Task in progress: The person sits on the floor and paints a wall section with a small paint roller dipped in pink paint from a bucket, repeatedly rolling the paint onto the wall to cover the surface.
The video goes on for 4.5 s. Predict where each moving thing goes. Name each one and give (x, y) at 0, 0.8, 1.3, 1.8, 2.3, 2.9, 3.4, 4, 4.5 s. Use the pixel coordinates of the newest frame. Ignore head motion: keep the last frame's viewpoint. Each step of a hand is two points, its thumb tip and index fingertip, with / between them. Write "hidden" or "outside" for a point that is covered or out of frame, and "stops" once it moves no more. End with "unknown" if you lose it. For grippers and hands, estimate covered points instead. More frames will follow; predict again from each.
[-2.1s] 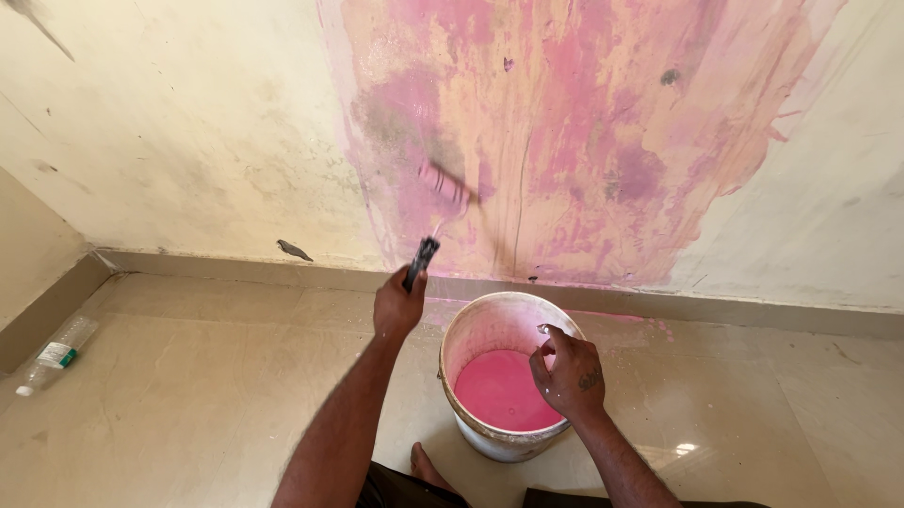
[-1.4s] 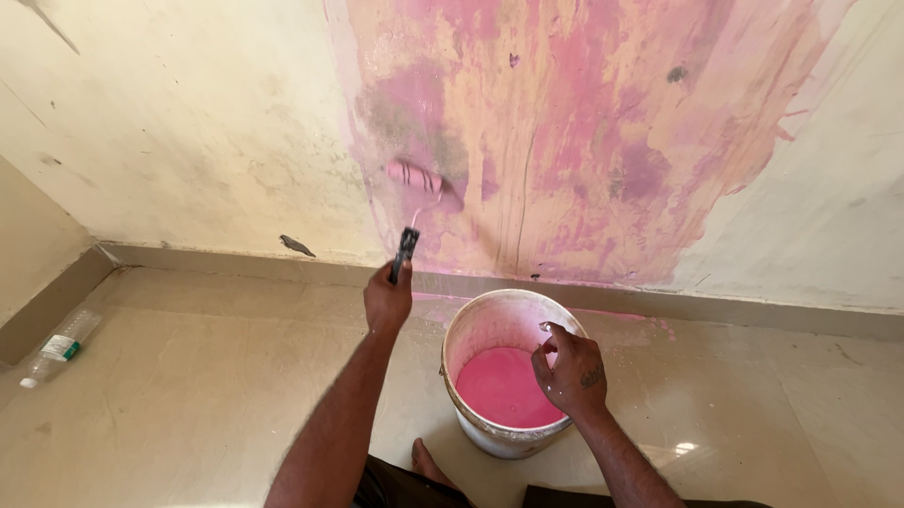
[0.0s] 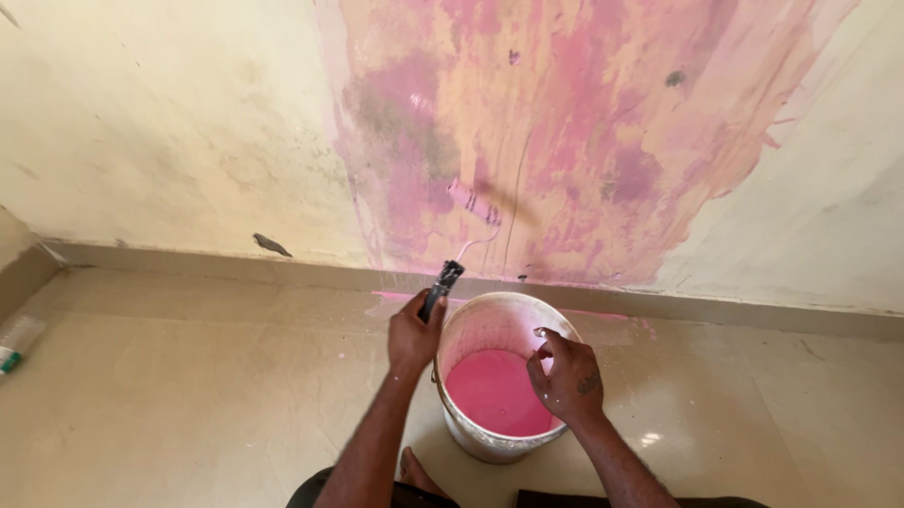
small paint roller with black handle: (460, 253) (501, 252) (551, 319) (505, 337) (495, 336) (464, 349) (468, 349) (472, 327) (503, 327)
left hand: (444, 299)/(437, 298) (466, 347)/(466, 336) (453, 328)/(439, 307) (436, 327)/(427, 309) (433, 325)/(424, 305) (428, 322)/(417, 302) stops
right hand: (534, 355)/(537, 332) (507, 315)/(503, 320) (597, 365)/(602, 335) (548, 360)/(549, 342) (534, 331)/(524, 332) (483, 337)/(488, 338) (489, 341)/(491, 339) (503, 319)/(500, 321) (554, 335)/(553, 320)

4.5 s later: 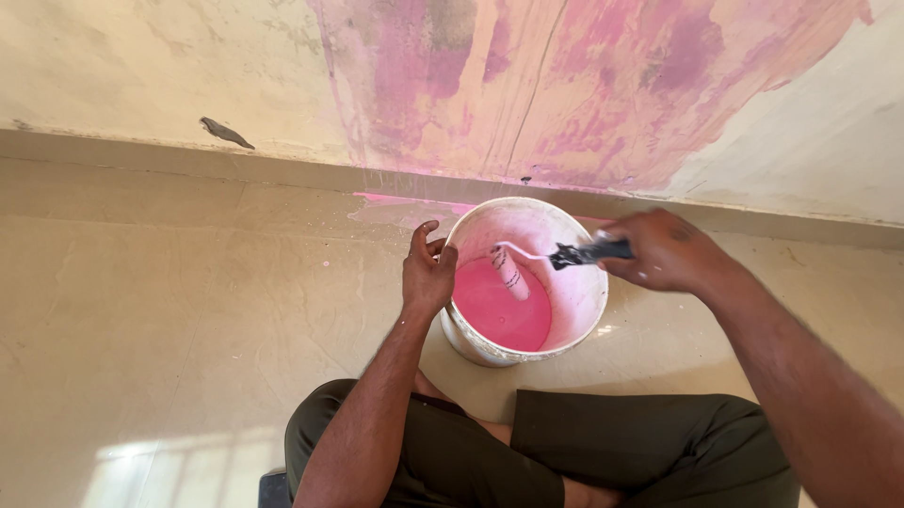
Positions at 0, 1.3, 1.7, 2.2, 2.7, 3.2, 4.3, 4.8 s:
small paint roller with black handle: (545, 258) (618, 145) (595, 72) outside outside (635, 55) (561, 143) (485, 125)
right hand: (606, 268)/(602, 251) (614, 231)/(597, 224) (573, 149)/(561, 158) outside/(622, 15) outside (624, 135)/(616, 149) (600, 182)/(612, 162) (528, 156)/(536, 144)

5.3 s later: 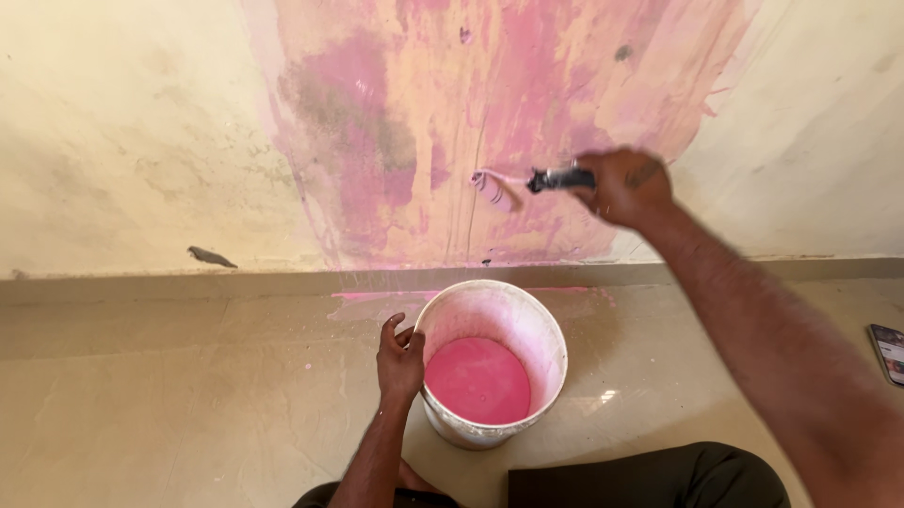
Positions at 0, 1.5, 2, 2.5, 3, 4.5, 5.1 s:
small paint roller with black handle: (525, 182) (453, 234) (469, 201) (513, 91) (494, 148) (466, 203) (516, 72)
right hand: (573, 194)/(578, 179) (483, 234)/(475, 229) (496, 196)/(493, 191) (547, 89)/(557, 67) (521, 136)/(525, 128) (490, 188)/(484, 182) (550, 62)/(558, 41)

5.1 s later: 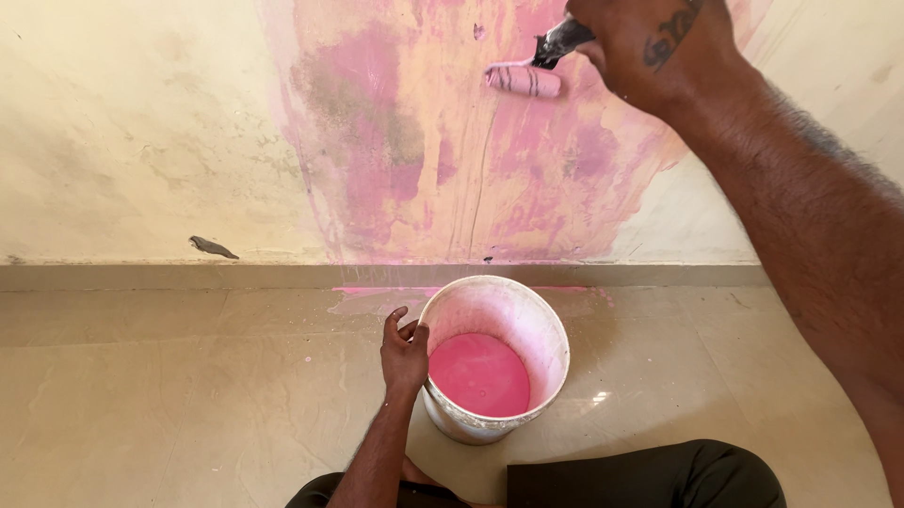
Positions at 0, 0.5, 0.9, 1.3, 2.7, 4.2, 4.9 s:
small paint roller with black handle: (535, 62) (516, 128) (483, 203) (469, 236) (656, 240) (519, 261) (485, 329)
right hand: (569, 53)/(577, 33) (544, 117)/(543, 106) (508, 195)/(503, 190) (496, 233)/(493, 226) (690, 277)/(714, 285) (584, 273)/(581, 236) (506, 327)/(504, 314)

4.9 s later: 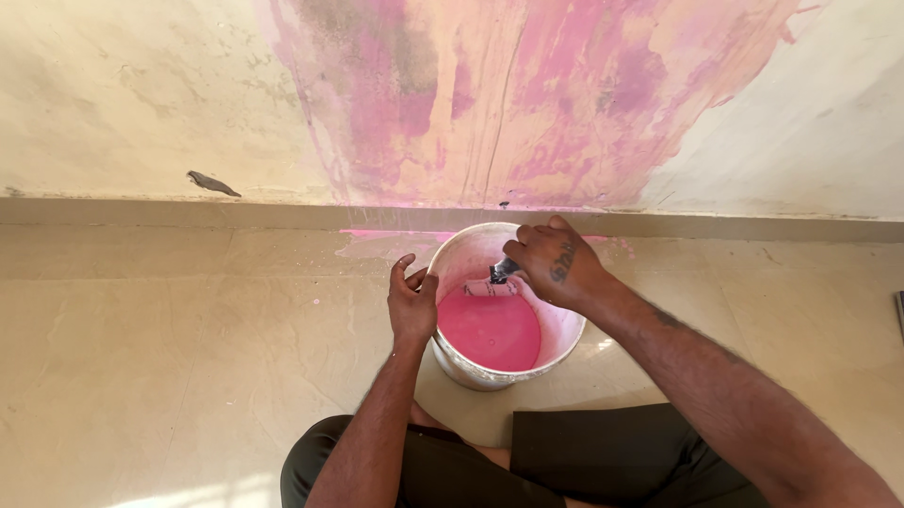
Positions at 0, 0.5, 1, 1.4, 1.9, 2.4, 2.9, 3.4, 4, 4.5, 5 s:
small paint roller with black handle: (496, 278) (486, 285) (483, 288) (490, 284) (539, 272) (567, 271) (589, 284) (587, 291) (590, 282) (578, 243) (540, 90)
right hand: (518, 277)/(517, 263) (509, 274)/(503, 270) (503, 276)/(499, 272) (512, 282)/(511, 267) (604, 282)/(608, 277) (635, 309)/(627, 304) (663, 328)/(650, 318) (639, 349)/(641, 343) (622, 358)/(610, 342) (601, 308)/(591, 318) (537, 153)/(529, 178)

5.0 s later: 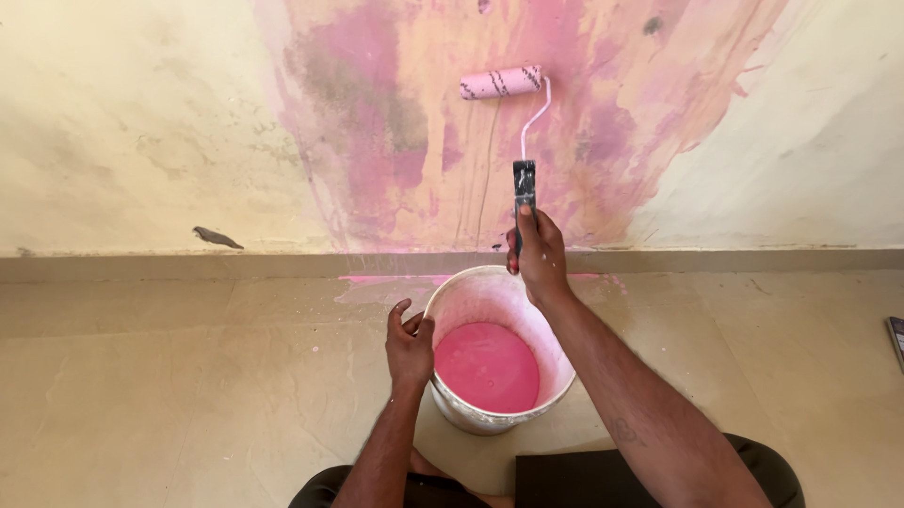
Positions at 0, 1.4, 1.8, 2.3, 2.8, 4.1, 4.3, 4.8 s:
small paint roller with black handle: (523, 150) (550, 82) (560, 181) (612, 218) (720, 125) (730, 132) (698, 199) (679, 263)
left hand: (427, 319)/(407, 301) (428, 318)/(407, 301) (428, 319)/(409, 302) (427, 318)/(408, 302) (428, 316)/(410, 302) (437, 309)/(417, 293) (441, 314)/(420, 298) (450, 316)/(427, 297)
right hand: (524, 206)/(518, 229) (556, 145)/(544, 161) (572, 227)/(568, 246) (633, 255)/(642, 270) (737, 178)/(723, 203) (729, 185)/(707, 207) (703, 245)/(690, 260) (686, 292)/(676, 311)

